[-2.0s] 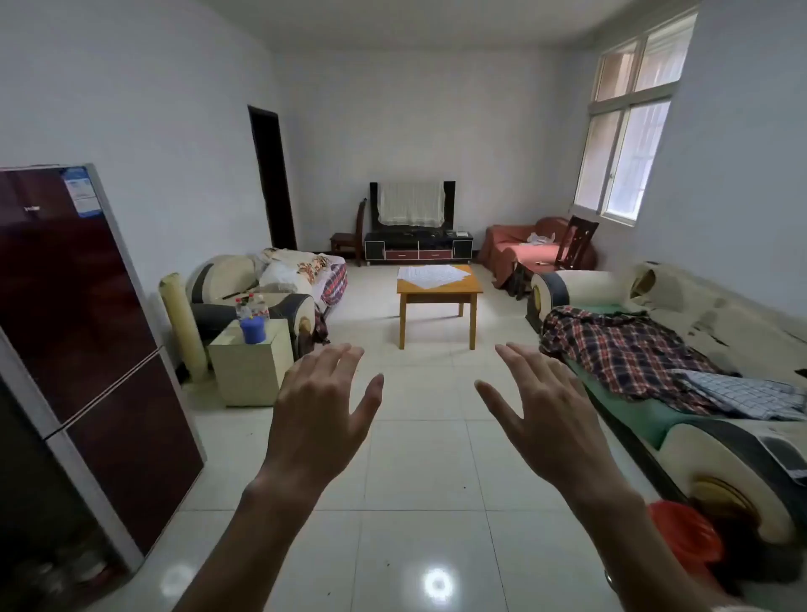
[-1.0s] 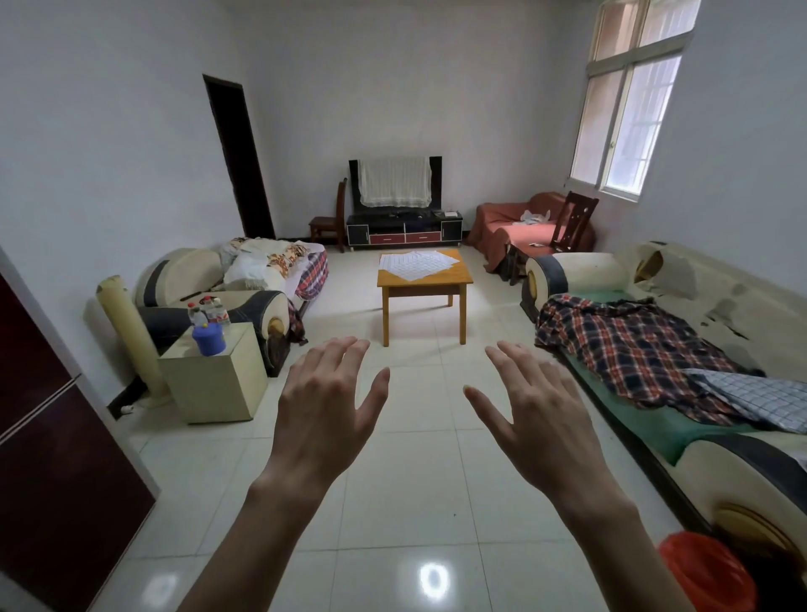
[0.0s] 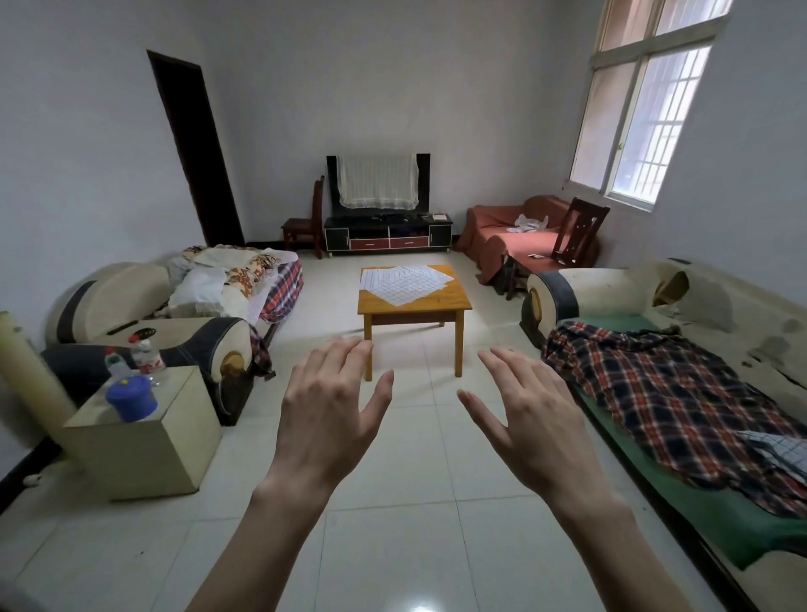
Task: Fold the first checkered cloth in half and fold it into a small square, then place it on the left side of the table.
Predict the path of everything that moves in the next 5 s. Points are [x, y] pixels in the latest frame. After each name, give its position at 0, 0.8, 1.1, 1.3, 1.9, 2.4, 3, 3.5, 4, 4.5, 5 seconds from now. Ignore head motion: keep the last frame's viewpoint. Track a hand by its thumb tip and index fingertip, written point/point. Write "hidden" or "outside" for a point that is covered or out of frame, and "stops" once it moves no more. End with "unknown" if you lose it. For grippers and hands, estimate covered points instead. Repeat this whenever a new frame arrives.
left hand: [386, 374]/[366, 348] [409, 272]/[399, 265] [416, 247]/[406, 242] [417, 238]/[407, 235] [403, 222]/[397, 219] [402, 221]/[396, 219] [407, 223]/[402, 223] [403, 246]/[400, 246] [400, 279]/[399, 278] [401, 293]/[400, 290] [401, 294]/[399, 290]
right hand: [464, 392]/[484, 357] [444, 277]/[457, 269] [447, 251]/[457, 245] [446, 244]/[454, 239] [424, 224]/[432, 222] [420, 221]/[428, 219] [422, 222]/[429, 224] [415, 246]/[422, 245] [406, 275]/[414, 275] [405, 292]/[413, 287] [414, 295]/[415, 289]

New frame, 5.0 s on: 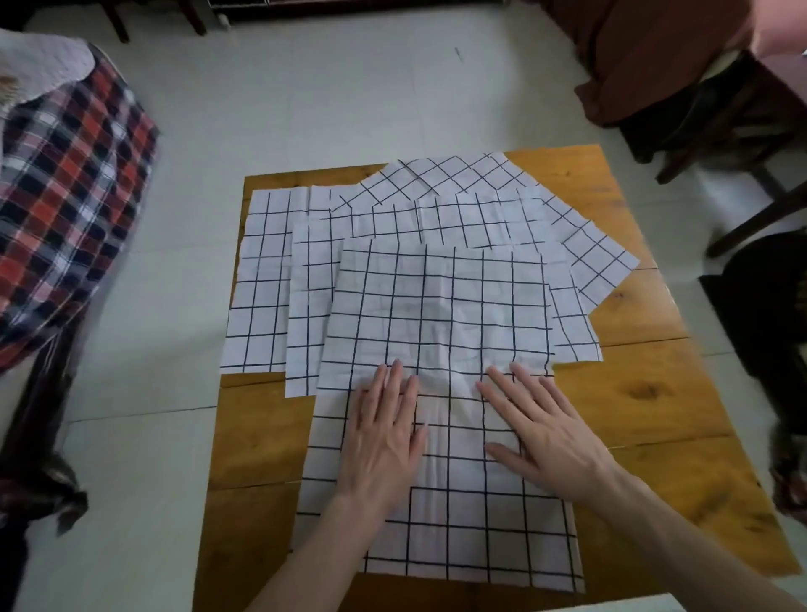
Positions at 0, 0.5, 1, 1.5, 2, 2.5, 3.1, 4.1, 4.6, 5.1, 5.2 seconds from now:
white checkered cloth: [441, 385] [451, 413] [450, 420] [451, 419] [456, 325] [450, 379] [459, 405] stops
left hand: [422, 423]/[408, 375] [416, 452]/[404, 411] [395, 449]/[394, 419] [381, 437]/[383, 429] [355, 328]/[357, 309] [380, 476]/[398, 444] [378, 532]/[390, 482] [427, 539]/[414, 479] [436, 548]/[422, 485] [441, 547]/[425, 484] [441, 546]/[430, 485]
right hand: [488, 440]/[486, 380] [512, 422]/[508, 370] [521, 416]/[512, 391] [533, 414]/[525, 408] [570, 293]/[558, 281] [559, 453]/[544, 426] [549, 488]/[552, 454] [495, 542]/[511, 475] [557, 530]/[580, 476] [520, 529]/[547, 470] [497, 521]/[526, 462]

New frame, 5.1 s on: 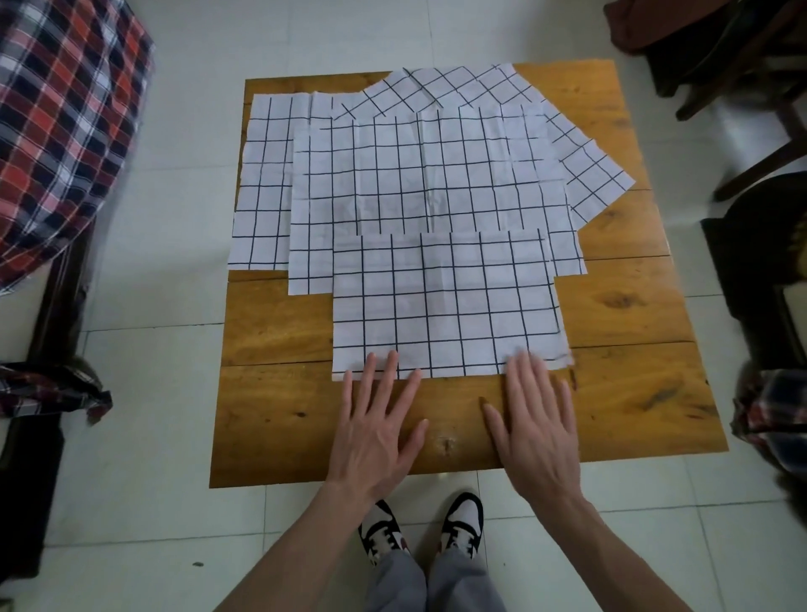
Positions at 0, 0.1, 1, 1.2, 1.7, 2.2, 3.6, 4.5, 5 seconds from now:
white checkered cloth: [446, 304] [446, 304] [446, 304] [446, 304] [453, 304] [454, 316] [393, 315] [395, 319] [404, 317]
left hand: [423, 416]/[412, 368] [423, 416]/[416, 369] [428, 413]/[421, 371] [451, 410]/[435, 361] [463, 413]/[454, 365] [466, 426]/[455, 378] [328, 359]/[329, 340] [348, 378]/[342, 359] [401, 399]/[399, 370]
right hand: [491, 404]/[519, 359] [472, 396]/[501, 350] [530, 391]/[554, 354] [536, 369]/[557, 349] [544, 346]/[559, 356] [541, 353]/[569, 362] [358, 364]/[352, 343] [443, 311]/[454, 286] [446, 327]/[451, 335]

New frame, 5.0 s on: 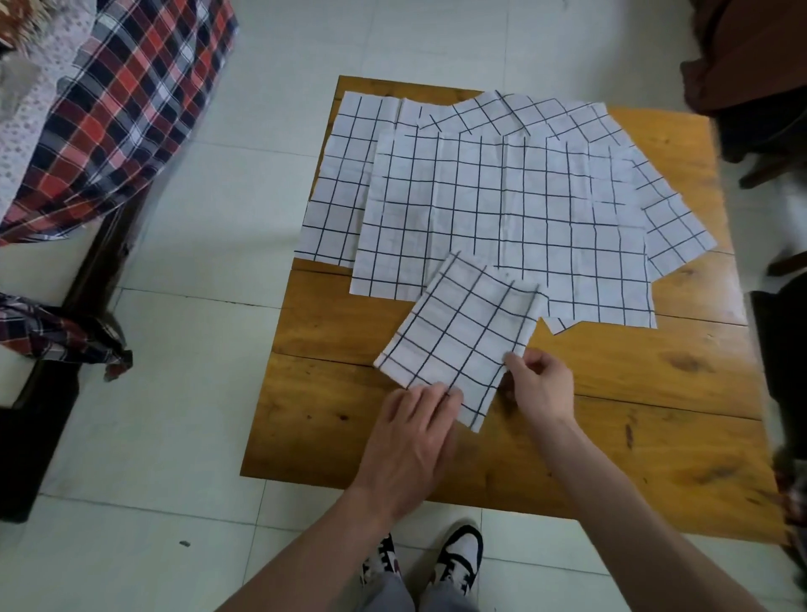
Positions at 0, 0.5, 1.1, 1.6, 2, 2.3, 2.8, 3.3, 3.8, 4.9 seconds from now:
white checkered cloth: [463, 338] [477, 352] [480, 356] [480, 356] [480, 356] [480, 356] [480, 356] [489, 356] [482, 352] [450, 348]
left hand: [453, 423]/[454, 392] [426, 415]/[413, 377] [446, 456]/[440, 403] [447, 460]/[441, 403] [446, 465]/[439, 405] [448, 469]/[438, 404] [469, 453]/[460, 402] [482, 457]/[466, 408] [484, 456]/[478, 410] [415, 430]/[416, 388]
right hand: [507, 356]/[509, 366] [482, 400]/[475, 416] [459, 461]/[467, 411] [478, 465]/[494, 410] [512, 458]/[537, 410] [524, 451]/[552, 409] [534, 425]/[550, 406] [535, 396]/[561, 403] [519, 391]/[534, 395] [428, 418]/[435, 386]

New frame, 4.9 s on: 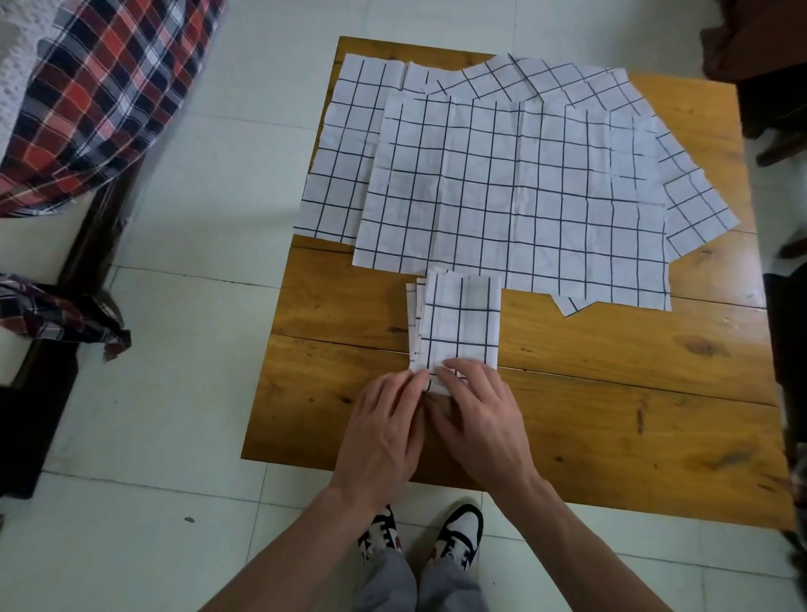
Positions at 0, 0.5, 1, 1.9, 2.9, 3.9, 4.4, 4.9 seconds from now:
white checkered cloth: [458, 331] [459, 338] [459, 341] [491, 360] [489, 359] [504, 347] stops
left hand: [421, 414]/[422, 371] [419, 416]/[420, 383] [408, 386]/[415, 373] [435, 350]/[427, 310] [458, 377]/[461, 350] [472, 430]/[466, 373] [475, 415]/[470, 371] [466, 354]/[432, 317]
right hand: [434, 401]/[441, 370] [496, 332]/[506, 304] [496, 306]/[502, 307] [531, 372]/[553, 361] [520, 327]/[525, 303] [496, 426]/[510, 373] [528, 418]/[542, 372] [531, 356]/[574, 335]

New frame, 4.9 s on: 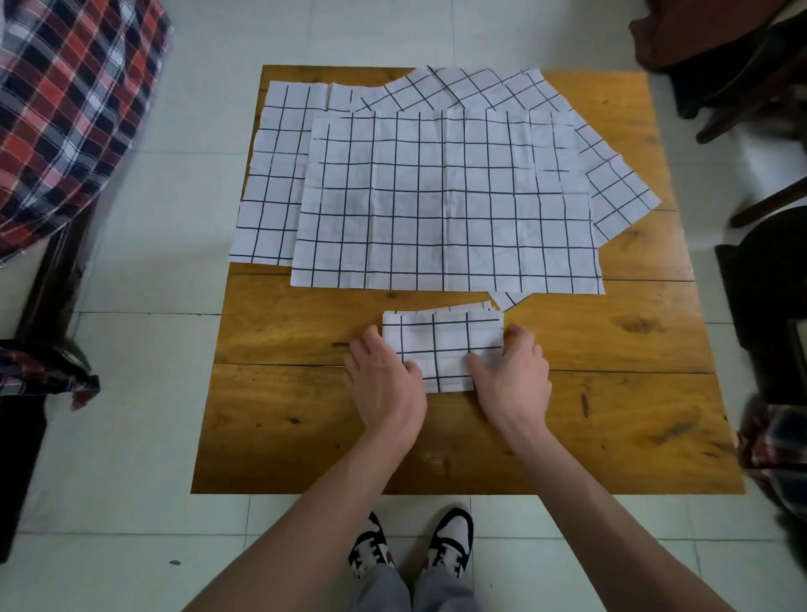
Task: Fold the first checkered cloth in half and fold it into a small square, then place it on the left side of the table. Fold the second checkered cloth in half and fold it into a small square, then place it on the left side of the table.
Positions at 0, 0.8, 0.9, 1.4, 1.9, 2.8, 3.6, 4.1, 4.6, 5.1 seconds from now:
white checkered cloth: [444, 348] [444, 348] [444, 353] [378, 366] [305, 391] [299, 404] [305, 410] stops
left hand: [409, 360]/[372, 328] [427, 367]/[395, 341] [429, 372]/[400, 346] [331, 375]/[330, 385] [243, 413]/[231, 420] [232, 411]/[214, 430] [50, 414]/[101, 324] outside outside outside
right hand: [472, 354]/[512, 328] [490, 350]/[480, 378] [471, 358]/[464, 377] [396, 363]/[396, 364] [313, 391]/[314, 392] [306, 396]/[314, 384] [206, 417]/[306, 309] unknown

